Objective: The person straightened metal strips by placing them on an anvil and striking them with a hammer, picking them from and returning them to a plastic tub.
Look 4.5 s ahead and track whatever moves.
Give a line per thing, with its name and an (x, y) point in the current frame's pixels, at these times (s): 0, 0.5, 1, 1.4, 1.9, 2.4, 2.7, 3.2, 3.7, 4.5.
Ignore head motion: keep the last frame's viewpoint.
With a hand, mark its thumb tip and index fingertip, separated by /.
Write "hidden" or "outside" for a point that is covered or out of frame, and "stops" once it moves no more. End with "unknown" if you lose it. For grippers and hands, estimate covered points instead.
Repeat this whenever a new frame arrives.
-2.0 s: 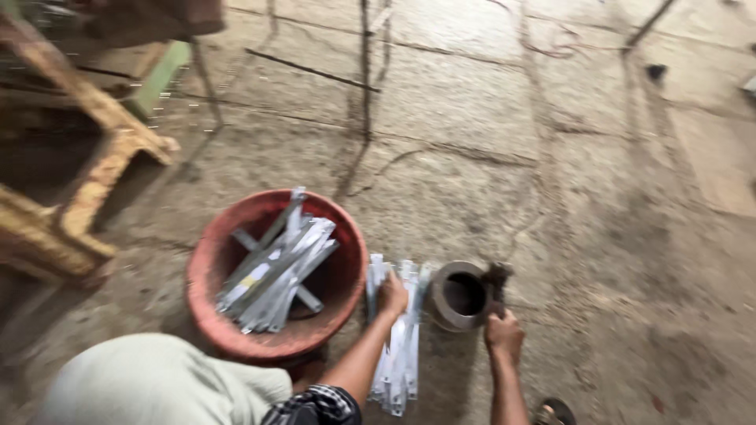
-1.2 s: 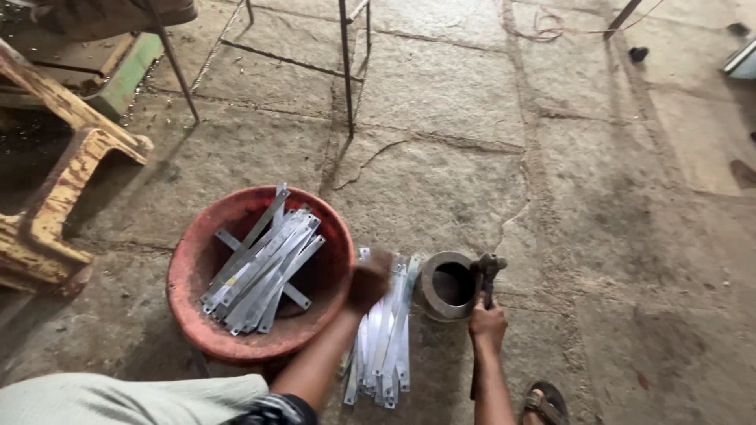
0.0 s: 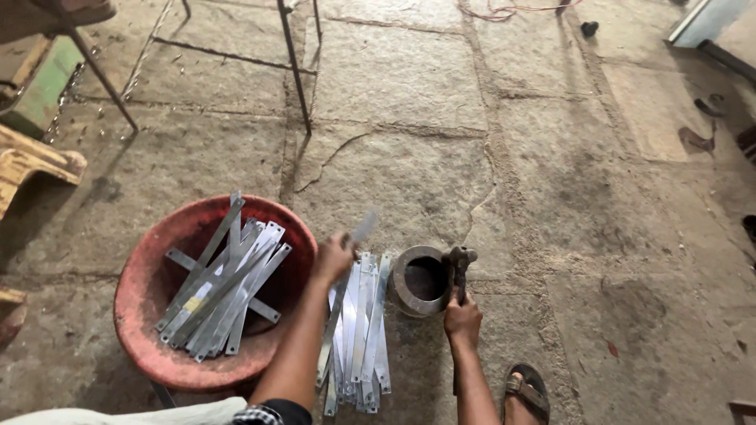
ball-peen hammer: (459, 279) (434, 233) (414, 260) (412, 265) (448, 243) (426, 259) (426, 266) (448, 265) (442, 258) (437, 240)
flat metal strip: (346, 246) (350, 295) (347, 299) (347, 297) (352, 259) (349, 258) (341, 262) hidden hidden hidden
flat metal strip: hidden hidden hidden hidden hidden hidden hidden hidden (203, 283) (356, 281)
left hand: (352, 238)/(348, 239) (374, 275)/(369, 278) (373, 275)/(367, 276) (373, 275)/(366, 276) (343, 249)/(333, 248) (341, 252)/(332, 252) (337, 251)/(329, 249) (311, 260)/(306, 257) (206, 275)/(204, 274) (372, 269)/(362, 272)
right hand: (456, 287)/(456, 293) (436, 241)/(437, 249) (421, 266)/(425, 280) (422, 266)/(425, 275) (449, 253)/(445, 266) (428, 268)/(431, 282) (431, 272)/(436, 283) (447, 269)/(453, 282) (444, 266)/(452, 272) (428, 239)/(437, 236)

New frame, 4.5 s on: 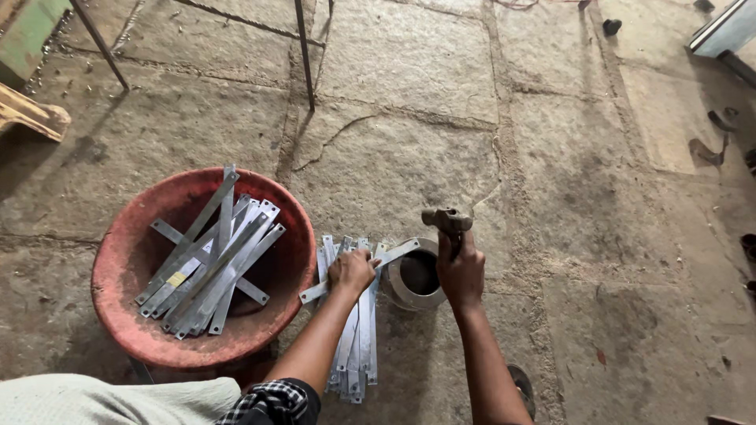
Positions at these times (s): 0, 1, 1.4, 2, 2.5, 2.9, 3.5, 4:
ball-peen hammer: (452, 238) (450, 254) (454, 247) (429, 250) (460, 268) stops
flat metal strip: (360, 269) (360, 231) (352, 230) (354, 231) (342, 302) hidden hidden hidden
left hand: (378, 259)/(367, 260) (372, 229)/(368, 231) (361, 229)/(348, 226) (363, 229)/(353, 227) (366, 295)/(352, 291) (236, 251)/(233, 254) (365, 255)/(370, 253) (265, 251)/(226, 227)
right hand: (444, 237)/(453, 234) (440, 248)/(446, 256) (445, 244)/(449, 245) (421, 250)/(432, 253) (454, 266)/(463, 272) (455, 266)/(466, 274) (455, 267)/(461, 276) (457, 265)/(466, 271)

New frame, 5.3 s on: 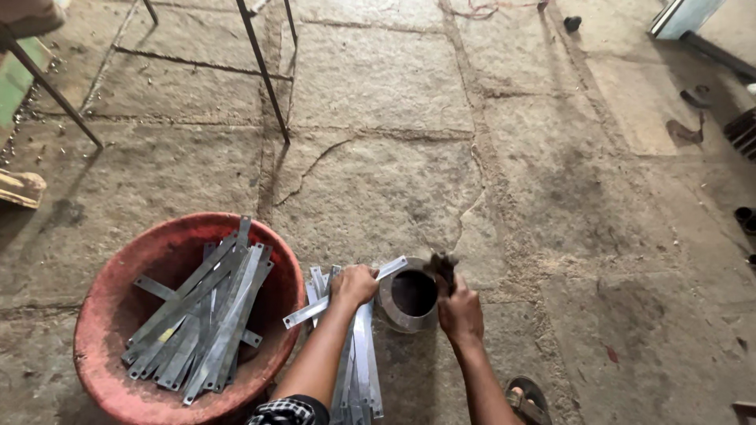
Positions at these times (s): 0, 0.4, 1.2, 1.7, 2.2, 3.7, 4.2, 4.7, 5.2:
ball-peen hammer: (448, 277) (417, 266) (449, 254) (430, 264) (443, 281) (442, 271) (416, 267) (418, 263) (436, 256)
flat metal strip: (346, 292) (346, 294) (356, 249) (346, 250) (319, 245) hidden hidden hidden hidden
flat metal strip: hidden hidden hidden hidden hidden (343, 311) (344, 308) (346, 297) (329, 250)
left hand: (377, 274)/(372, 276) (376, 273)/(368, 277) (352, 240)/(348, 236) (337, 247)/(335, 244) (327, 245)/(327, 245) (365, 291)/(355, 297) (364, 288)/(355, 296) (361, 275)/(356, 278) (335, 243)/(323, 242)
right hand: (439, 273)/(447, 278) (416, 263)/(422, 268) (443, 251)/(448, 259) (424, 263)/(430, 271) (440, 280)/(445, 292) (432, 271)/(443, 278) (408, 260)/(414, 275) (415, 262)/(421, 273) (426, 253)/(429, 258)

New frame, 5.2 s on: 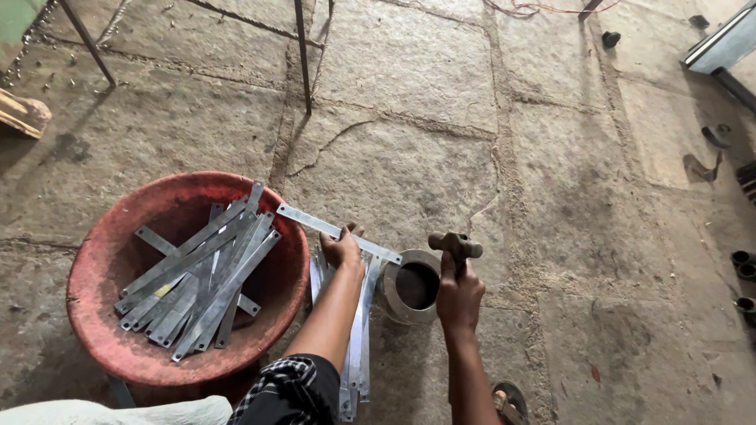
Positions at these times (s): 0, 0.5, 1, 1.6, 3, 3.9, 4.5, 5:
ball-peen hammer: (457, 259) (432, 262) (454, 281) (448, 297) (446, 258) (469, 258) (462, 279) (472, 277)
flat metal strip: (339, 234) (331, 226) (353, 315) hidden hidden hidden hidden hidden
flat metal strip: hidden hidden hidden (232, 289) (358, 285) (362, 225) (363, 221) (343, 311)
left hand: (346, 228)/(334, 225) (344, 224)/(337, 222) (365, 306)/(357, 305) (242, 291)/(231, 292) (366, 279)/(360, 281) (384, 229)/(376, 230) (378, 236)/(366, 230) (352, 284)/(340, 279)
right hand: (449, 254)/(449, 259) (431, 269)/(426, 280) (445, 275)/(453, 289) (440, 297)/(451, 306) (439, 257)/(438, 268) (459, 251)/(456, 257) (452, 274)/(459, 289) (463, 273)/(470, 292)

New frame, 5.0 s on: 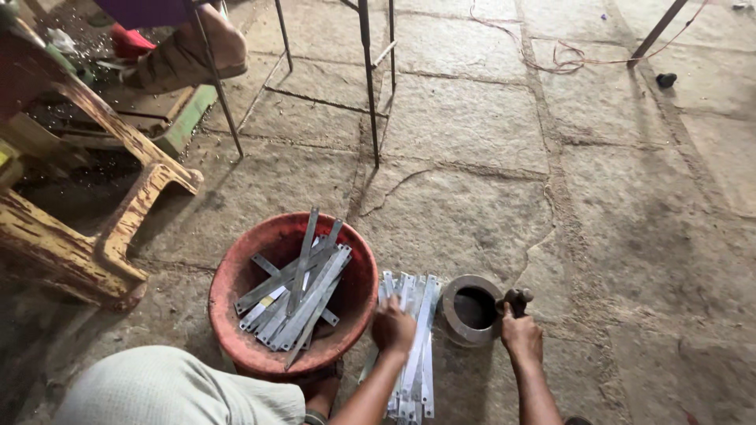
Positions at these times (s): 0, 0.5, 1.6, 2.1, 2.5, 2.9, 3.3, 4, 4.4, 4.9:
ball-peen hammer: (517, 307) (520, 313) (480, 286) (515, 283) (496, 291) (511, 308) (516, 309) (516, 316) (518, 311) (516, 317)
flat metal strip: hidden (334, 297) (411, 295) (419, 265) (421, 261) (421, 280) (408, 343) hidden hidden hidden
left hand: (403, 307)/(394, 302) (345, 286)/(344, 287) (437, 288)/(428, 289) (424, 260)/(409, 256) (425, 260)/(411, 256) (424, 279)/(420, 274) (438, 314)/(413, 291) (545, 399)/(543, 351) (559, 413)/(548, 369) (354, 266)/(350, 266)
right hand: (507, 302)/(517, 324) (511, 307)/(521, 330) (480, 281)/(487, 292) (506, 275)/(504, 280) (487, 285)/(484, 296) (501, 301)/(510, 323) (505, 305)/(516, 325) (504, 308)/(512, 327) (507, 302)/(511, 324) (508, 309)/(509, 329)

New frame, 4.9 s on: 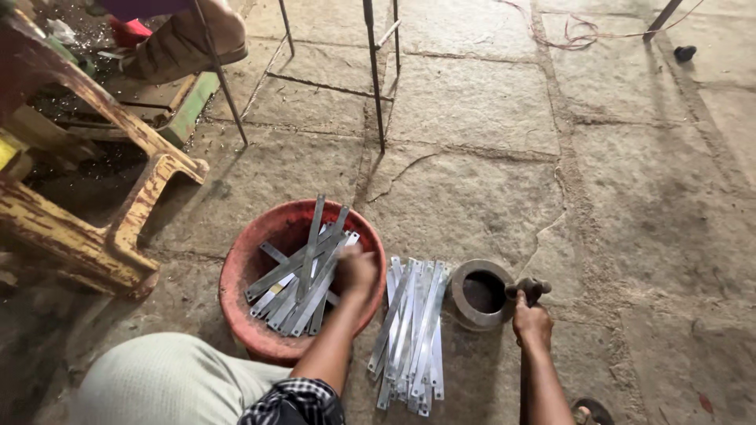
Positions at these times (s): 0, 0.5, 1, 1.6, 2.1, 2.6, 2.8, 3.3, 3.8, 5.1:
ball-peen hammer: (529, 299) (537, 305) (540, 302) (513, 274) (538, 286) (496, 269) (509, 263) (546, 310) (542, 311) (552, 275)
flat metal strip: (311, 248) (314, 239) (439, 278) (431, 279) (432, 238) (427, 242) (428, 245) (430, 255) hidden hidden
left hand: (364, 251)/(361, 251) (318, 256)/(314, 254) (441, 280)/(428, 277) (430, 283)/(419, 281) (459, 248)/(452, 245) (457, 253)/(444, 259) (456, 253)/(442, 259) (450, 280)/(436, 272) (405, 278)/(397, 270) (453, 274)/(442, 270)
right hand: (521, 291)/(522, 311) (530, 296)/(533, 314) (530, 294)/(535, 313) (505, 266)/(513, 286) (529, 277)/(529, 292) (491, 263)/(493, 278) (500, 260)/(497, 258) (533, 302)/(540, 324) (531, 305)/(545, 325) (542, 269)/(539, 284)

